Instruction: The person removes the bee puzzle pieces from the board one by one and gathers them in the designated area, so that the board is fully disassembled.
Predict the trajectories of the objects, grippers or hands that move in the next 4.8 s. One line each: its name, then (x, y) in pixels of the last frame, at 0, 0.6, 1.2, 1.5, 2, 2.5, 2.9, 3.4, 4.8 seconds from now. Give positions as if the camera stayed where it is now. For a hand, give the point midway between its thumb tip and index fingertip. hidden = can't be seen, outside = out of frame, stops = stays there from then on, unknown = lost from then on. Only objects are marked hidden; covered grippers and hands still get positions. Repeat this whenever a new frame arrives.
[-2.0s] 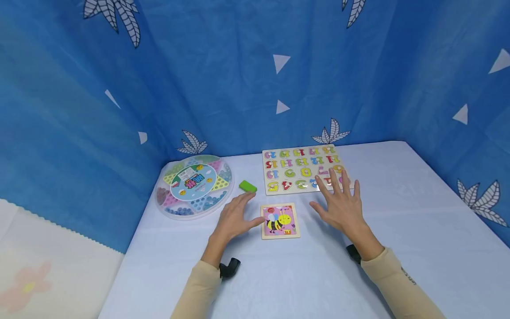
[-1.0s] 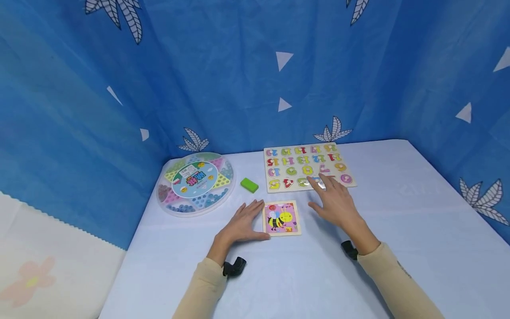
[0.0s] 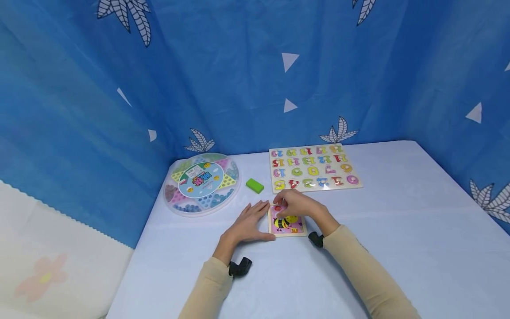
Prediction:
pink puzzle piece with red flower: (278, 209) (278, 209) (279, 209) (278, 209) (278, 210) (278, 209) (282, 208) (295, 205) (312, 207)
right hand: (275, 212) (275, 214) (274, 213) (275, 213) (274, 213) (274, 212) (280, 212) (293, 211) (313, 209)

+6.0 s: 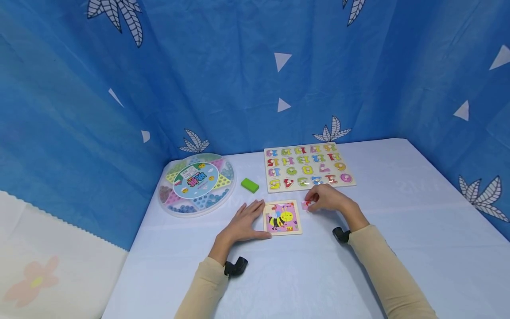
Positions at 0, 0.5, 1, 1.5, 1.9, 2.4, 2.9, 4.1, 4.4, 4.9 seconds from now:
pink puzzle piece with wing tip: (281, 208) (281, 208) (281, 208) (281, 208) (280, 208) (279, 208) (280, 208) (286, 206) (292, 205) (303, 204)
right hand: (306, 207) (301, 205) (290, 207) (280, 210) (277, 211) (278, 212) (278, 211) (286, 210) (292, 209) (305, 206)

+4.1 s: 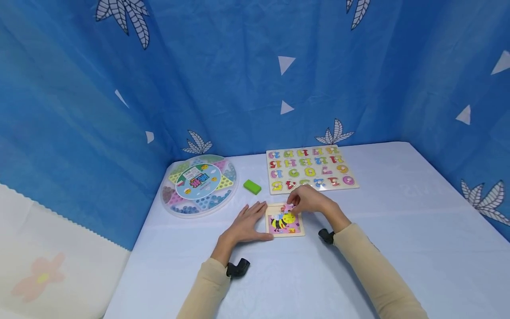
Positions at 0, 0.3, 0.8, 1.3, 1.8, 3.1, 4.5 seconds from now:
pink puzzle piece with wing tip: (288, 208) (294, 207) (305, 207) (318, 206) (321, 206) (320, 206) hidden
right hand: (289, 212) (295, 211) (308, 208) (318, 209) (322, 209) (320, 209) (290, 212)

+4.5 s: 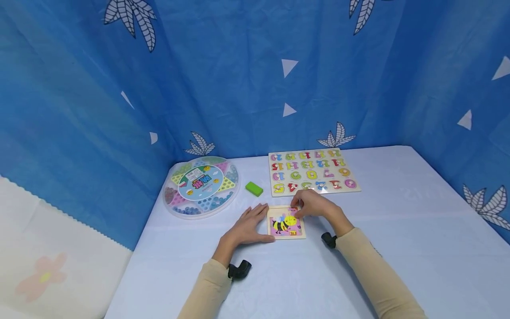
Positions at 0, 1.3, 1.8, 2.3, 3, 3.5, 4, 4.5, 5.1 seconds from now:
pink puzzle piece with bee antennae: (294, 212) (294, 212) (296, 211) (303, 210) (317, 211) (330, 209) (336, 209) stops
right hand: (292, 214) (293, 214) (296, 213) (304, 212) (318, 212) (331, 211) stops

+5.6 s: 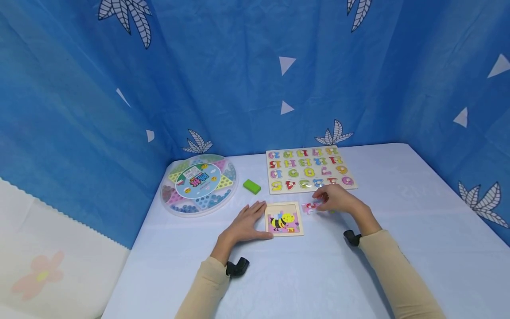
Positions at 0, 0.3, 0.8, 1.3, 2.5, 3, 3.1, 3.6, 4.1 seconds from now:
puzzle piece with bee tail: (273, 219) (273, 219) (273, 219) (273, 219) (275, 218) (274, 217) (274, 217) (283, 214) (299, 213)
right hand: (315, 206) (297, 211) (277, 219) (272, 222) (272, 222) (272, 222) (272, 222) (281, 218) (297, 217)

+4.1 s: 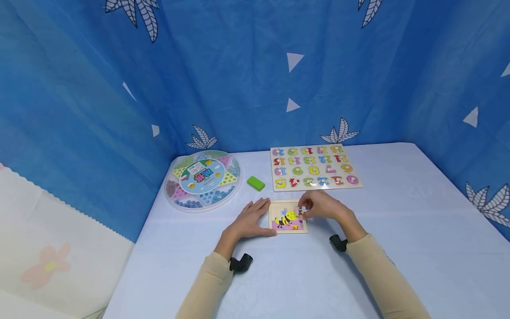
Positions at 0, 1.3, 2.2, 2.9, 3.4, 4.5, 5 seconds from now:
puzzle piece with bee tail: (304, 211) (315, 216) (313, 217) hidden hidden hidden hidden
right hand: (301, 215) (314, 220) (315, 220) (304, 217) (286, 219) stops

